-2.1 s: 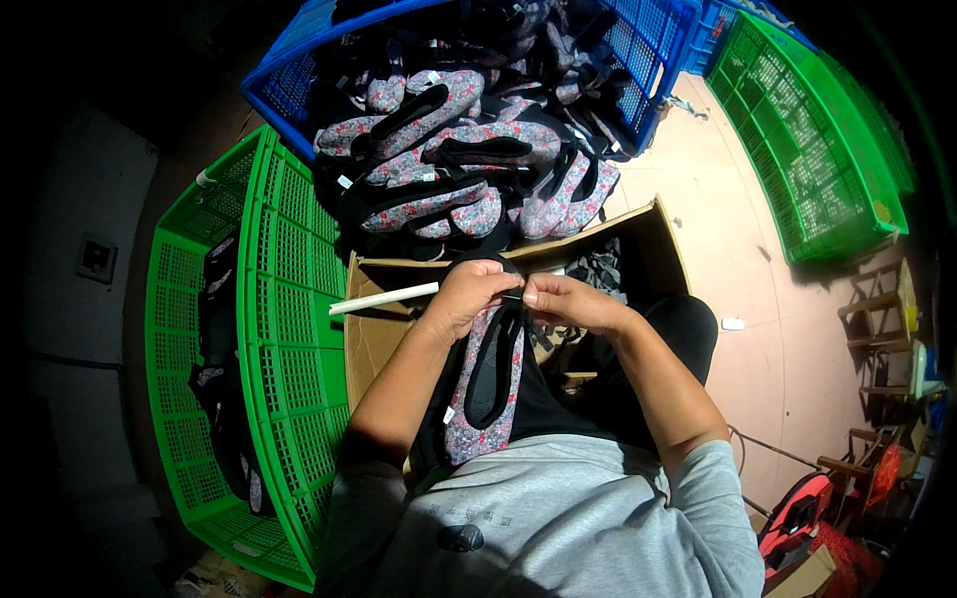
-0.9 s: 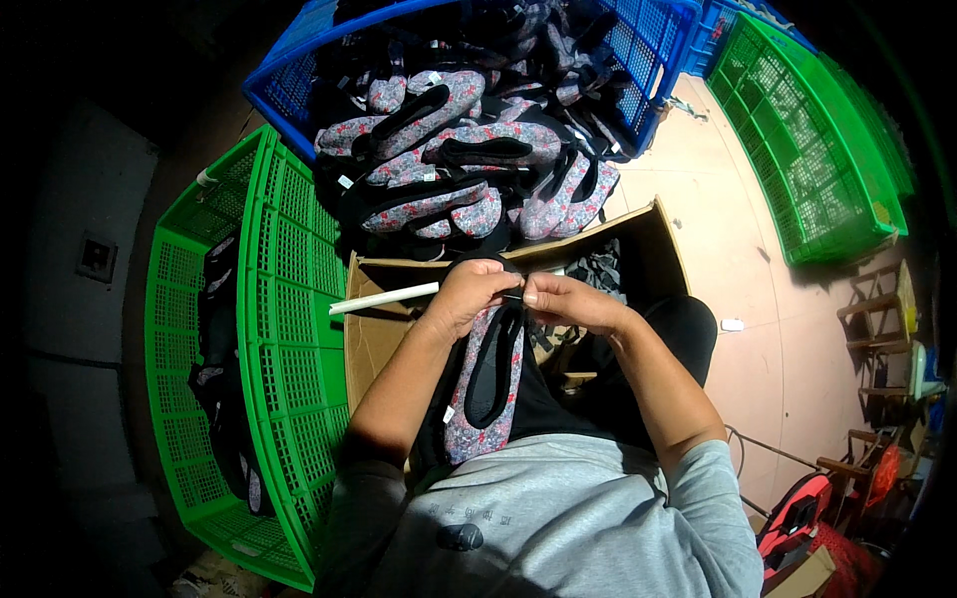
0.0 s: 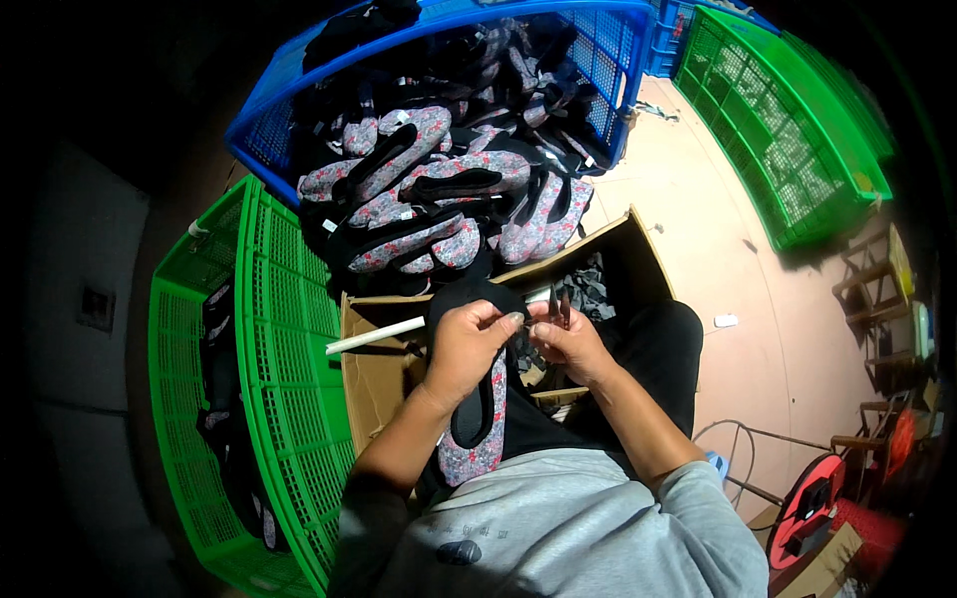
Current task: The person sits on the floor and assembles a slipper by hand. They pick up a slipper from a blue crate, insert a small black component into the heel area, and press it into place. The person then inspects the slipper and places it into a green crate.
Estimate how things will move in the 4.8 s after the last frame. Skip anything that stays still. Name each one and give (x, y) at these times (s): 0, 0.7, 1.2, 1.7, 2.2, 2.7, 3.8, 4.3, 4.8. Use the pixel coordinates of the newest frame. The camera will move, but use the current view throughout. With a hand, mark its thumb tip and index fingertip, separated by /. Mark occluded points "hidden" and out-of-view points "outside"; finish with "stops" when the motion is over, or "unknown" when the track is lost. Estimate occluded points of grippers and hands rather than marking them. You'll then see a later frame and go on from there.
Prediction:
small metal thread snips: (559, 308) (572, 321) (574, 327) (564, 332) (568, 328) (582, 324) (582, 322) (595, 321) (597, 321)
left hand: (516, 320)/(510, 331) (541, 351)/(532, 358) (527, 348)/(521, 358) (519, 339)/(514, 355) (518, 342)/(515, 358) (514, 340)/(514, 359) (517, 341)/(517, 358) (500, 336)/(501, 354) (517, 349)/(515, 316)
right hand: (535, 325)/(529, 313) (544, 346)/(551, 334) (546, 362)/(559, 352) (539, 358)/(535, 329) (552, 333)/(552, 334) (554, 332)/(552, 325) (558, 326)/(552, 334) (574, 320)/(572, 328) (582, 329)/(580, 315)

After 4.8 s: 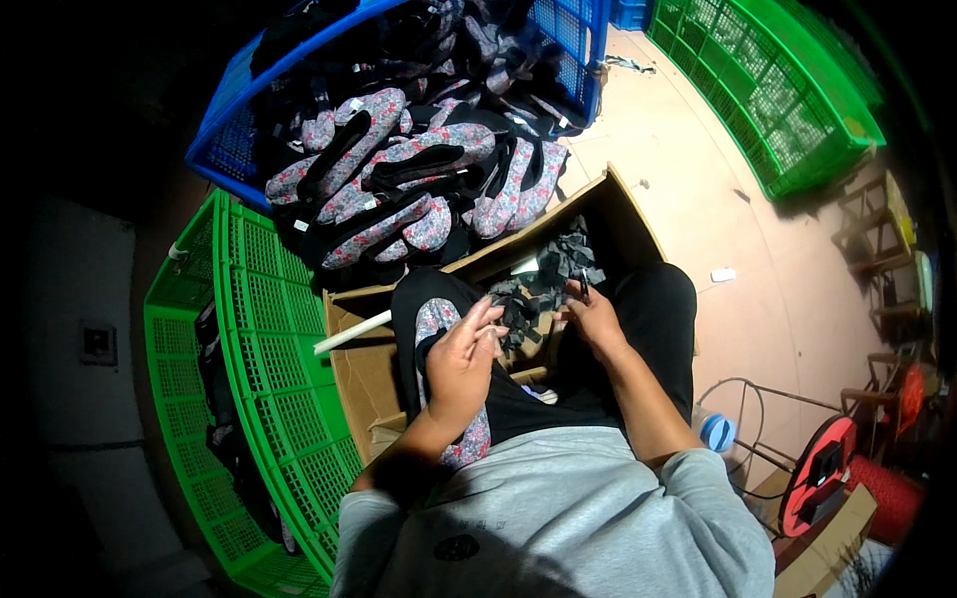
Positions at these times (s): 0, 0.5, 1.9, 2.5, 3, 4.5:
small metal thread snips: (583, 290) (566, 292) (491, 337) (492, 306) (489, 311) (505, 317)
left hand: (491, 334)/(486, 299) (405, 335)/(401, 325) (462, 331)/(456, 322) (458, 334)/(444, 322) (459, 329)/(454, 326) (462, 336)/(462, 311)
right hand: (568, 301)/(565, 285) (552, 300)/(538, 296) (485, 340)/(480, 339) (494, 311)/(492, 311) (490, 322)/(489, 313) (516, 316)/(511, 318)

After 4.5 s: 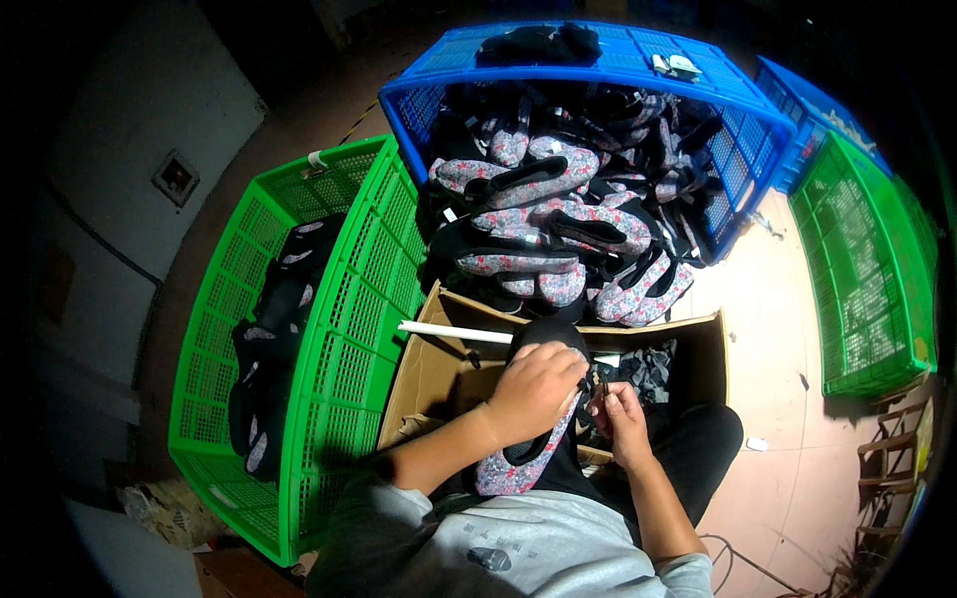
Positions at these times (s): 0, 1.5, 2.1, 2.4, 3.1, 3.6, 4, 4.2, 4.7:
small metal thread snips: (601, 390) (603, 375) (583, 382) stops
left hand: (574, 388)/(586, 368) (573, 391)/(585, 379) (566, 394)/(576, 390) stops
right hand: (611, 394)/(603, 393) (609, 378)/(600, 375) (590, 389)/(592, 387) stops

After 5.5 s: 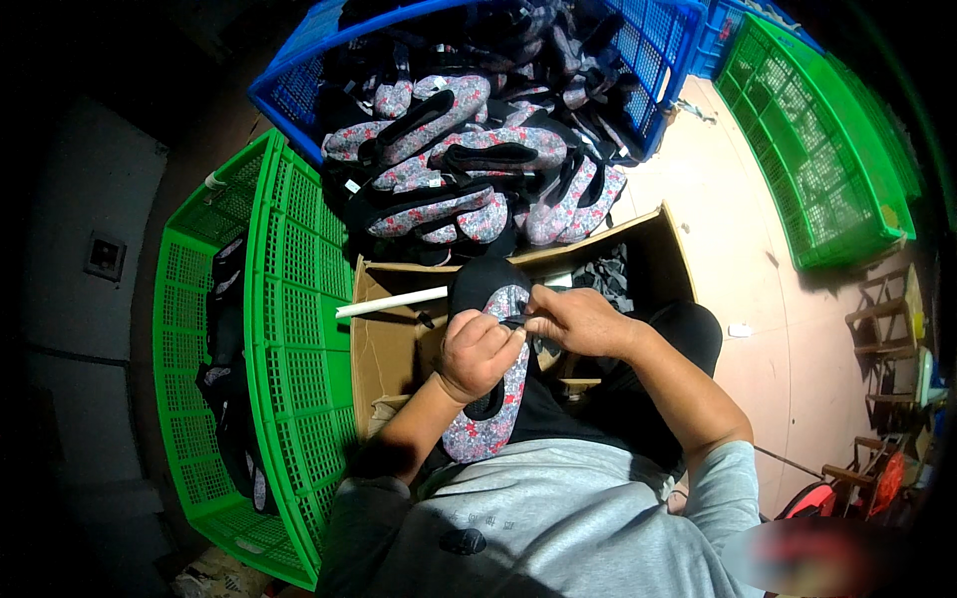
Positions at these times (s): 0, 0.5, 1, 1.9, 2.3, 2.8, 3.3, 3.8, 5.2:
black slipper with floral lining: (495, 381) (494, 384) (490, 389) (496, 383) (491, 379) (497, 384) (503, 383) (491, 405) (498, 390)
small metal thread snips: (522, 318) (541, 299) (538, 300) (566, 299) (537, 313) (536, 300) (550, 310) (532, 344) hidden
left hand: (515, 345)/(522, 336) (519, 345)/(526, 336) (514, 329)/(517, 315) (511, 322)/(505, 306) (494, 328)/(487, 288) (496, 320)/(503, 287) (502, 326)/(511, 298) (497, 370)/(501, 354) (512, 396)/(520, 348)
right hand: (531, 325)/(539, 310) (544, 304)/(554, 298) (531, 311)/(531, 305) (547, 305)/(549, 312) (509, 332)/(531, 296) (533, 325)/(538, 285) (556, 327)/(547, 304) (541, 371)/(533, 364) (511, 362)/(507, 346)

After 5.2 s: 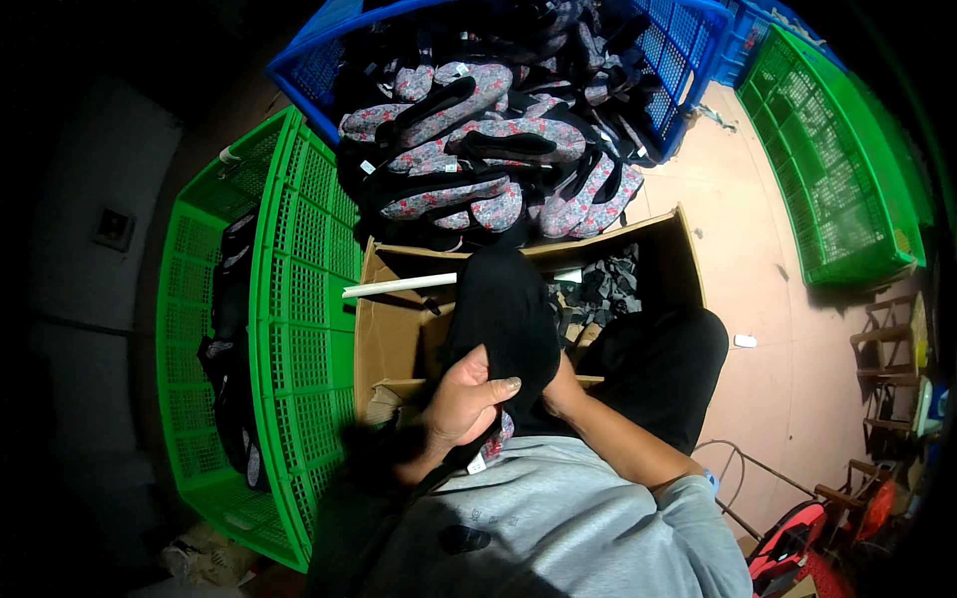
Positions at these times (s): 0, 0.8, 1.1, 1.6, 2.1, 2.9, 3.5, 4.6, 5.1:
small metal thread snips: hidden (579, 329) (578, 327) (575, 326) (563, 325) (542, 321) (556, 336) (567, 338) (570, 324)
left hand: (515, 387)/(527, 340) (526, 343)/(517, 306) (534, 333)/(533, 309) (527, 319)/(524, 313) (536, 296)/(533, 290) (539, 294)/(538, 289) (493, 225)/(499, 217) (479, 339)/(477, 325) (486, 327)/(505, 310)
right hand: (515, 354)/(513, 338) (549, 337)/(547, 334) (549, 337)/(546, 334) (548, 336)/(539, 331) (567, 325)/(551, 318) (548, 328)/(545, 327) (536, 349)/(549, 337) (545, 352)/(558, 349) (548, 335)/(568, 302)

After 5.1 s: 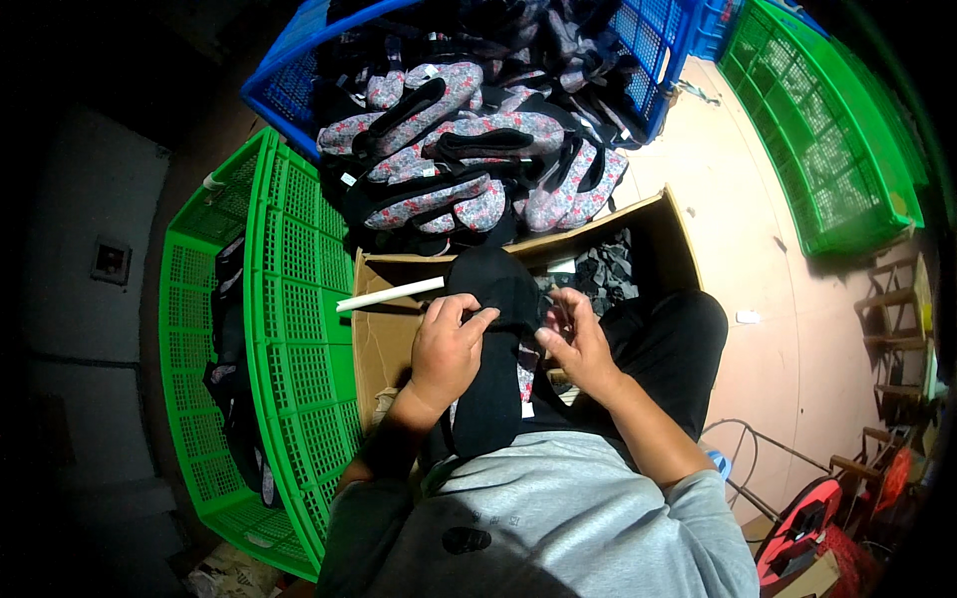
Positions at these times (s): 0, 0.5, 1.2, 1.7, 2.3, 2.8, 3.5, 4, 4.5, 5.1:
small metal thread snips: (561, 320) (523, 317) (519, 320) (537, 307) (534, 312) (521, 317) (512, 316) (563, 324) (548, 350) (542, 361)
left hand: (476, 330)/(493, 312) (479, 329)/(491, 311) (482, 329)/(493, 310) (484, 331)/(492, 312) (504, 318)/(500, 311) (494, 307)/(494, 308) (495, 297)/(499, 301) (524, 269)/(519, 272) (488, 273)/(487, 258) (453, 352)/(446, 340)
right hand: (539, 333)/(557, 297) (528, 336)/(523, 299) (523, 334)/(522, 302) (549, 310)/(534, 294) (542, 319)/(532, 302) (527, 327)/(522, 316) (518, 326)/(528, 310) (534, 334)/(543, 314) (520, 365)/(534, 352) (517, 384)/(531, 375)

